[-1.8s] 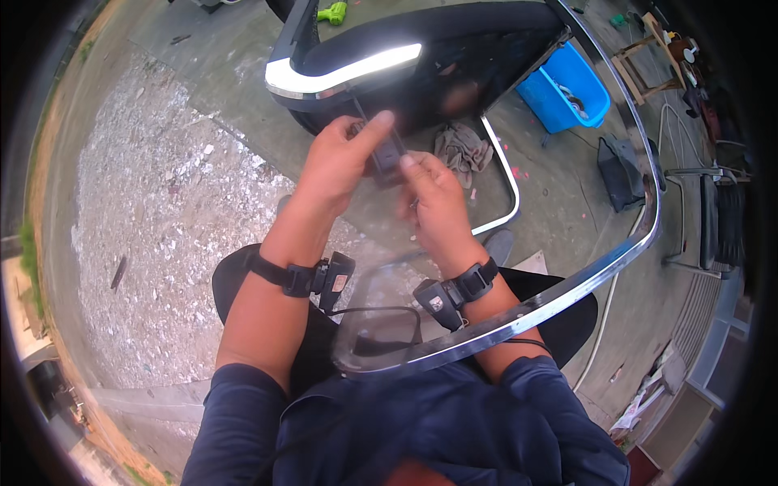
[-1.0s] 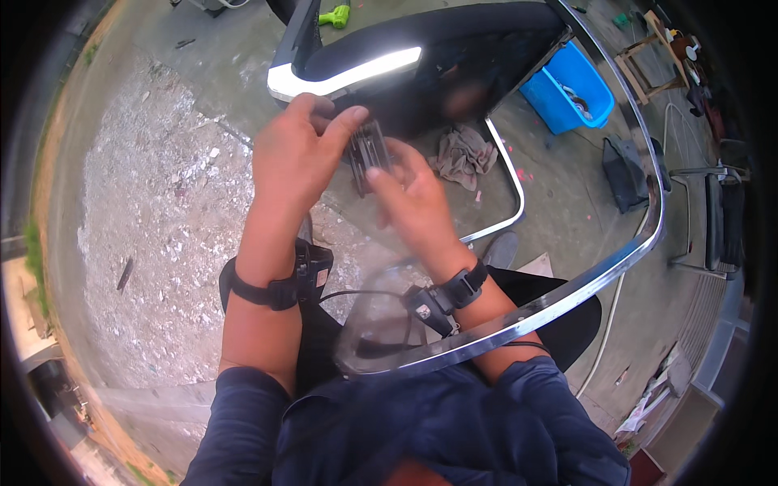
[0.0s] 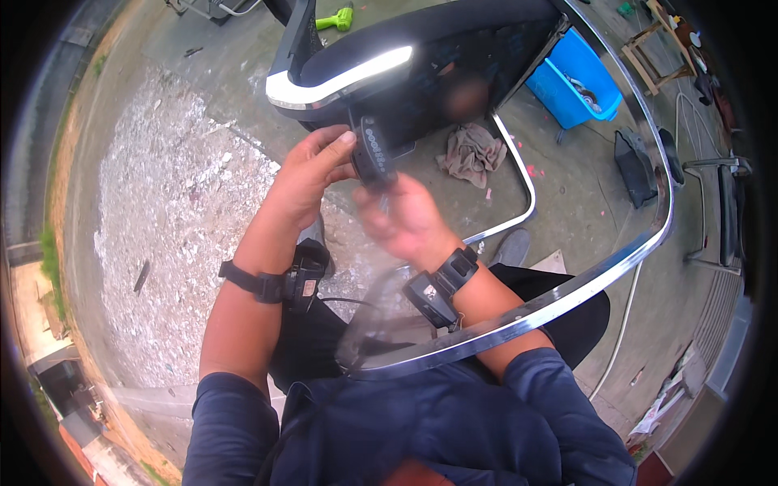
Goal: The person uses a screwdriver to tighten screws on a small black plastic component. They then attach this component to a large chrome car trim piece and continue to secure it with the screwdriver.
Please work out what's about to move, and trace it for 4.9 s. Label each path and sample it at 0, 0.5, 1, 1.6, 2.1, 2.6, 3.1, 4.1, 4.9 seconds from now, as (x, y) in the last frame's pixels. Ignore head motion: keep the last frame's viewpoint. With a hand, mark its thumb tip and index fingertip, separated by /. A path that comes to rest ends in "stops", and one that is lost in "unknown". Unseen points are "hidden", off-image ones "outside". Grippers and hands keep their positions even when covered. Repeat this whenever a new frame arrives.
black folding hex key set: (373, 154) (376, 163) (382, 168) (377, 181) (379, 196) (388, 196) (403, 183) (411, 153) (435, 140)
small silver screw: hidden hidden hidden (430, 159) (420, 130) (403, 126) (395, 95) (387, 84) hidden
small silver screw: hidden hidden hidden (440, 180) (431, 150) hidden hidden hidden (456, 177)
left hand: (349, 132)/(359, 128) (380, 137)/(369, 140) (379, 137)/(378, 144) (384, 152)/(382, 153) (394, 165)/(395, 170) (397, 160)/(402, 168) (405, 153)/(408, 155) (400, 115)/(416, 121) (411, 104)/(424, 102)
right hand: (383, 164)/(356, 175) (404, 167)/(391, 163) (410, 174)/(395, 175) (437, 158)/(437, 147) (428, 115)/(425, 114) (413, 110)/(406, 105) (401, 103)/(398, 101) (395, 80)/(394, 87) (457, 136)/(439, 145)

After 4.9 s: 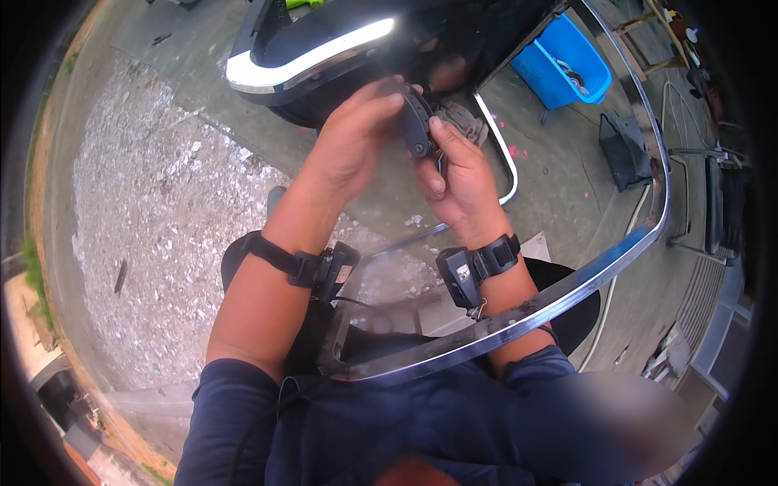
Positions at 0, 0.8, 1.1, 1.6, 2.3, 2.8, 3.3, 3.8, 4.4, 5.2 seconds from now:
small silver screw: (439, 163) (432, 161) (433, 159) (437, 155) (434, 173) (432, 184) (433, 178) (458, 148) hidden hidden
left hand: (389, 83)/(404, 80) (393, 83)/(411, 80) (417, 89)/(408, 85) (411, 80)/(406, 83) (416, 79)/(413, 74) (409, 85)/(406, 77) (405, 78)/(410, 83) (414, 83)/(409, 88) (409, 94)/(394, 85) (405, 95)/(411, 83)
right hand: (440, 119)/(420, 128) (448, 118)/(406, 121) (437, 115)/(419, 121) (418, 124)/(418, 107) (438, 126)/(442, 110) (441, 126)/(414, 127) (431, 129)/(414, 115) (427, 126)/(436, 106) (396, 147)/(419, 112) (430, 134)/(440, 106)

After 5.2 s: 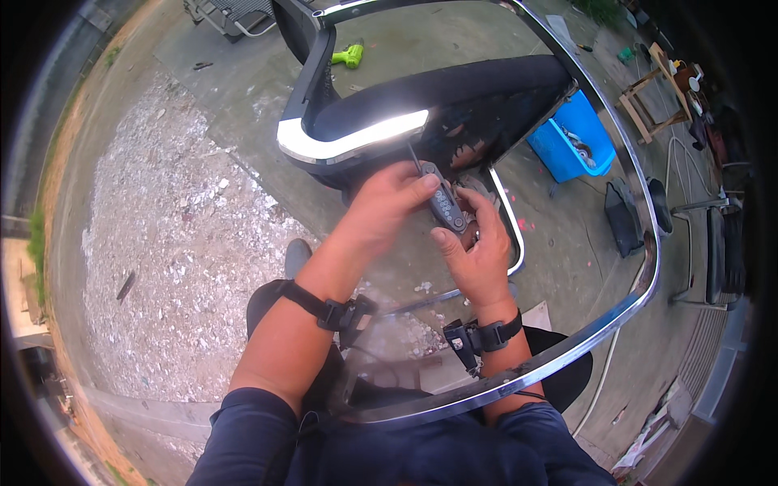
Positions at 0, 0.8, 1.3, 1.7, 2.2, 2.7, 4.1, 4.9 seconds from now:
black folding hex key set: (441, 198) (423, 202) (433, 197) (431, 205) (421, 203) (440, 199) (414, 202) (424, 195)
left hand: (432, 180)/(436, 167) (420, 178)/(415, 167) (424, 175)/(431, 165) (423, 177)/(428, 168) (436, 186)/(418, 178) (423, 178)/(433, 171) (396, 169)/(418, 155) (394, 161)/(418, 154)
right hand: (449, 217)/(460, 191) (421, 225)/(443, 194) (464, 203)/(439, 203) (454, 207)/(427, 210) (434, 218)/(430, 203) (462, 203)/(433, 205) (410, 242)/(430, 190) (426, 224)/(443, 190)

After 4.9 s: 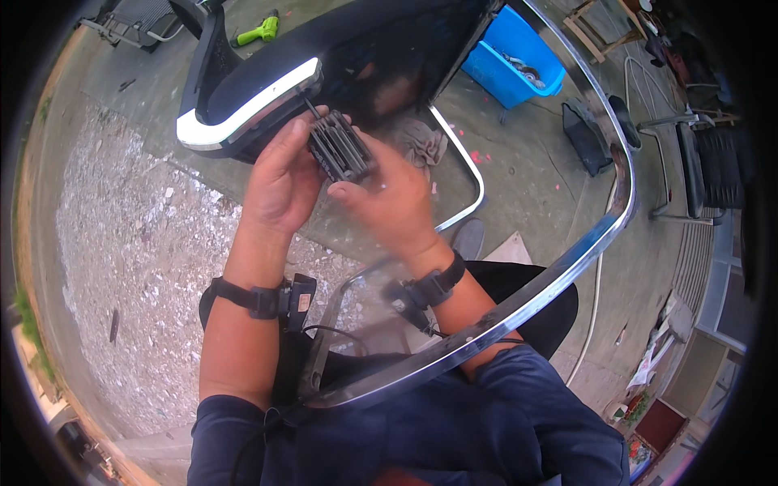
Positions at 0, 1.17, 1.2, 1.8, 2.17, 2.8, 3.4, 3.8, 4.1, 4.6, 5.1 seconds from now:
black folding hex key set: (339, 148) (344, 149) (346, 149) (354, 151) (357, 148) (355, 146) (340, 150) (335, 159) (343, 147) (355, 135) (348, 157)
small silver screw: hidden hidden hidden (382, 199) (392, 181) (398, 174) (387, 181) (379, 187) (373, 191) hidden hidden
left hand: (298, 121)/(327, 107) (316, 116)/(342, 123) (312, 116)/(343, 120) (341, 122)/(344, 124) (342, 133)/(347, 133) (333, 133)/(345, 123) (315, 131)/(338, 122) (328, 121)/(331, 119) (317, 122)/(334, 109) (333, 123)/(346, 112) (340, 129)/(339, 119)
right hand: (341, 179)/(359, 137) (380, 148)/(339, 175) (385, 145)/(338, 173) (382, 151)/(363, 168) (358, 169)/(371, 142) (358, 163)/(372, 131) (370, 148)/(352, 146) (368, 155)/(346, 166) (380, 151)/(341, 164) (371, 154)/(363, 151) (376, 159)/(352, 176)

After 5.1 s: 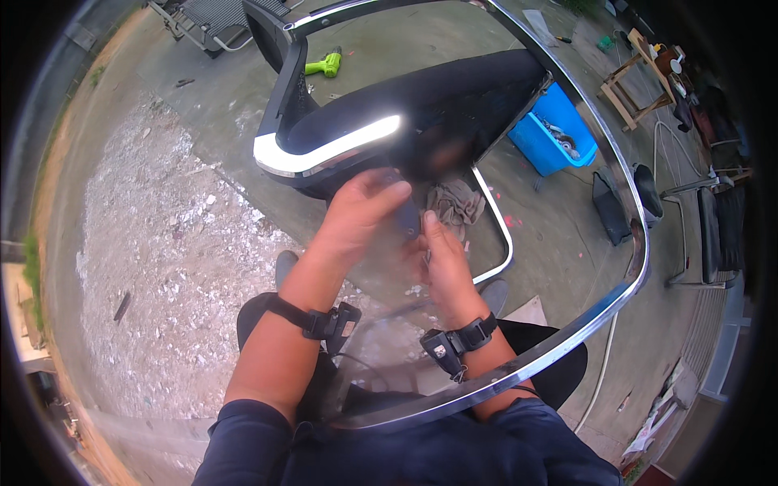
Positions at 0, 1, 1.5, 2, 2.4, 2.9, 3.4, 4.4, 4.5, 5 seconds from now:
black folding hex key set: (404, 208) (415, 201) (399, 203) (400, 203) (406, 201) (412, 194) (406, 200) (383, 220) (382, 220) (363, 218)
left hand: (402, 182)/(400, 172) (405, 174)/(405, 176) (396, 184)/(406, 175) (401, 181)/(402, 183) (401, 182)/(413, 178) (413, 181)/(411, 183) (411, 183)/(415, 172) (359, 195)/(375, 185) (355, 194)/(375, 184) (345, 196)/(363, 183)
right hand: (428, 215)/(403, 226) (441, 208)/(419, 219) (428, 212)/(388, 228) (400, 236)/(414, 222) (443, 205)/(401, 218) (414, 225)/(424, 218) (442, 212)/(399, 232) (385, 245)/(394, 209) (381, 245)/(394, 209) (389, 225)/(364, 238)

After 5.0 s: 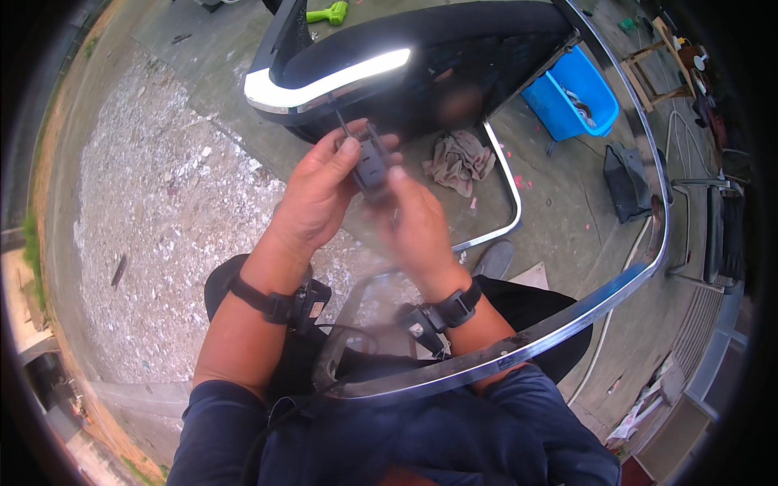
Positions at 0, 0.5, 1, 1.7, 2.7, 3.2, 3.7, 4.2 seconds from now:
left hand: (348, 134)/(368, 124) (364, 155)/(353, 130) (338, 134)/(358, 131) (375, 143)/(354, 150) (374, 135)/(371, 142) (335, 130)/(340, 148) (343, 127)/(375, 135) (389, 137)/(367, 139)
right hand: (397, 170)/(367, 184) (352, 199)/(359, 200) (398, 169)/(365, 200) (369, 213)/(384, 164) (397, 182)/(397, 169) (350, 205)/(365, 174) (400, 163)/(355, 185) (359, 205)/(389, 172)

